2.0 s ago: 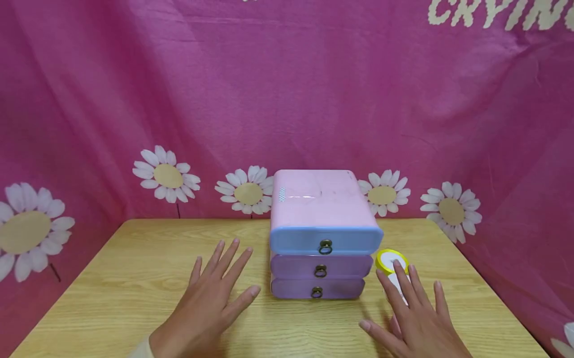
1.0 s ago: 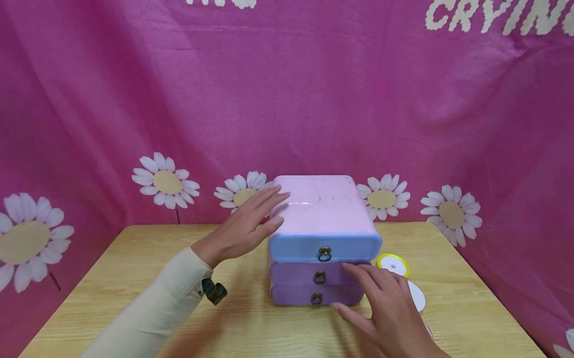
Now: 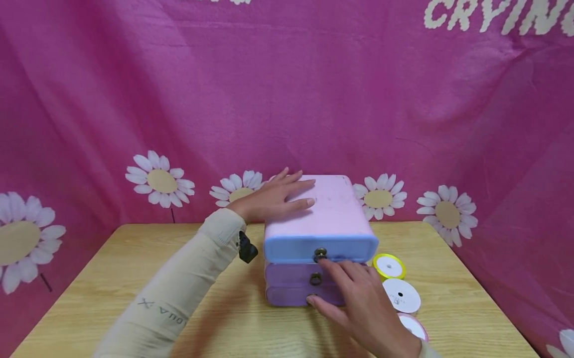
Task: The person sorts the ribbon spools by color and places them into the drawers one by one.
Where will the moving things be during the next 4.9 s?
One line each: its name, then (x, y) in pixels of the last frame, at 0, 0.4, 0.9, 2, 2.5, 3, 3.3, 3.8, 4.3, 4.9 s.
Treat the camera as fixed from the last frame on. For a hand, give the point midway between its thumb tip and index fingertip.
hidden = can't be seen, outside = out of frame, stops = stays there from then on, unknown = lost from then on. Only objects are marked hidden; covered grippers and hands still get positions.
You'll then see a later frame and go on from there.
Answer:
blue drawer with ring pull: (320, 250) (320, 250) (321, 250) (321, 250) (323, 249) (326, 256) (329, 263) (331, 274) (333, 278) (330, 285)
right hand: (316, 275) (319, 268) (326, 261) (326, 260) (329, 259) (333, 269) (338, 278) (344, 294) (349, 302) (346, 317)

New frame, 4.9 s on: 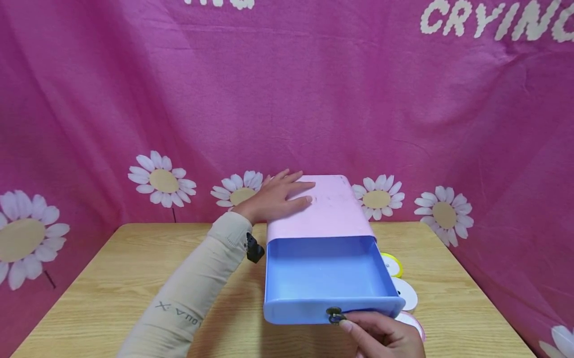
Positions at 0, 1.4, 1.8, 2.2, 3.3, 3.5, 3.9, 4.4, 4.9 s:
white ribbon spool: (403, 294) (403, 294) (403, 294) (403, 294) (404, 292) (407, 287) (413, 271) (409, 249) (367, 253)
right hand: (344, 313) (370, 315) (398, 303) (395, 285) (395, 285) (395, 280) (401, 265) (397, 247) (362, 251)

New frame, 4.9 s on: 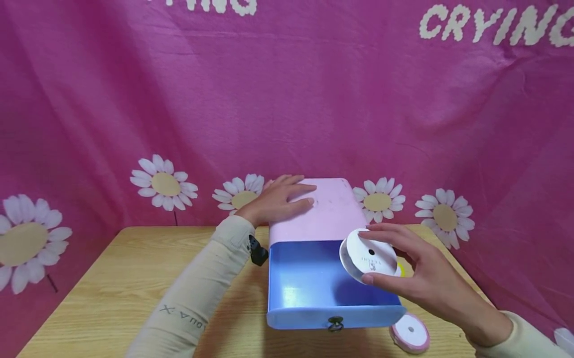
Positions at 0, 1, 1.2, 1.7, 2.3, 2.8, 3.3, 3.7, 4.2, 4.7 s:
white ribbon spool: (369, 257) (337, 272) (336, 272) (332, 275) (328, 274) stops
right hand: (363, 254) (333, 271) (332, 271) (326, 272) (322, 273) (328, 269) (343, 264) (365, 275) (373, 339) (351, 334)

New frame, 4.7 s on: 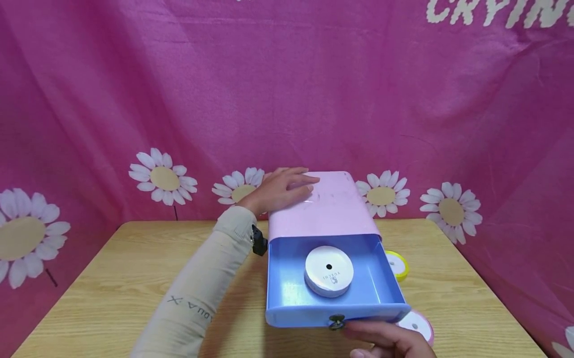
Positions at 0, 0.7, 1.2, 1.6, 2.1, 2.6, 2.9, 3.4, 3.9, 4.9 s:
blue drawer with ring pull: (333, 282) (332, 282) (333, 281) (333, 282) (334, 281) (333, 273) (331, 269) (330, 262) (328, 255) (325, 247)
right hand: (352, 331) (343, 324) (342, 319) (342, 319) (349, 311) (342, 294) (339, 286) (336, 273) (334, 263) (331, 250)

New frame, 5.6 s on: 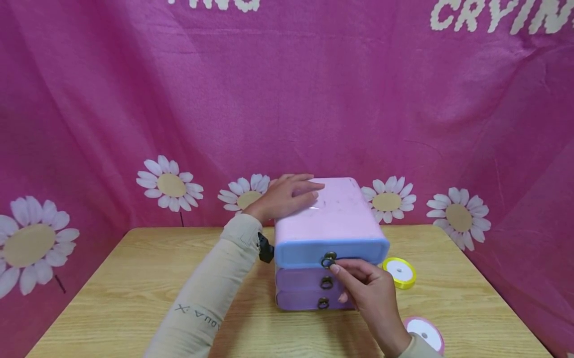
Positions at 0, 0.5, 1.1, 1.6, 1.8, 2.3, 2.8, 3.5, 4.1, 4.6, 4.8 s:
purple drawer with ring pull: (326, 279) (326, 279) (326, 279) (326, 279) (326, 279) (327, 280) (327, 279) (327, 282) (329, 285) (331, 289) (332, 291)
right hand: (335, 260) (336, 265) (341, 276) (337, 281) (334, 283) (332, 284) (330, 283) (330, 287) (332, 291) (335, 298) (337, 302)

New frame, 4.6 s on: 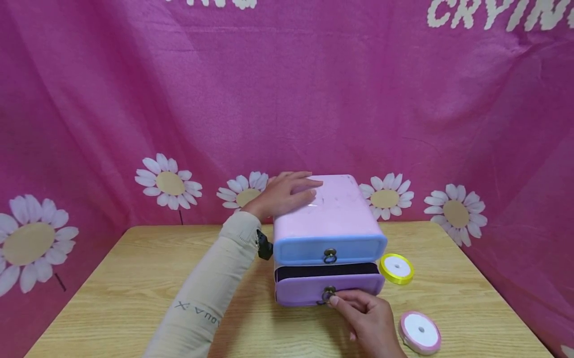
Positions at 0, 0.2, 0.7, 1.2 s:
purple drawer with ring pull: (329, 284) (330, 286) (332, 292) (334, 298)
right hand: (333, 294) (335, 298) (339, 308) (343, 318)

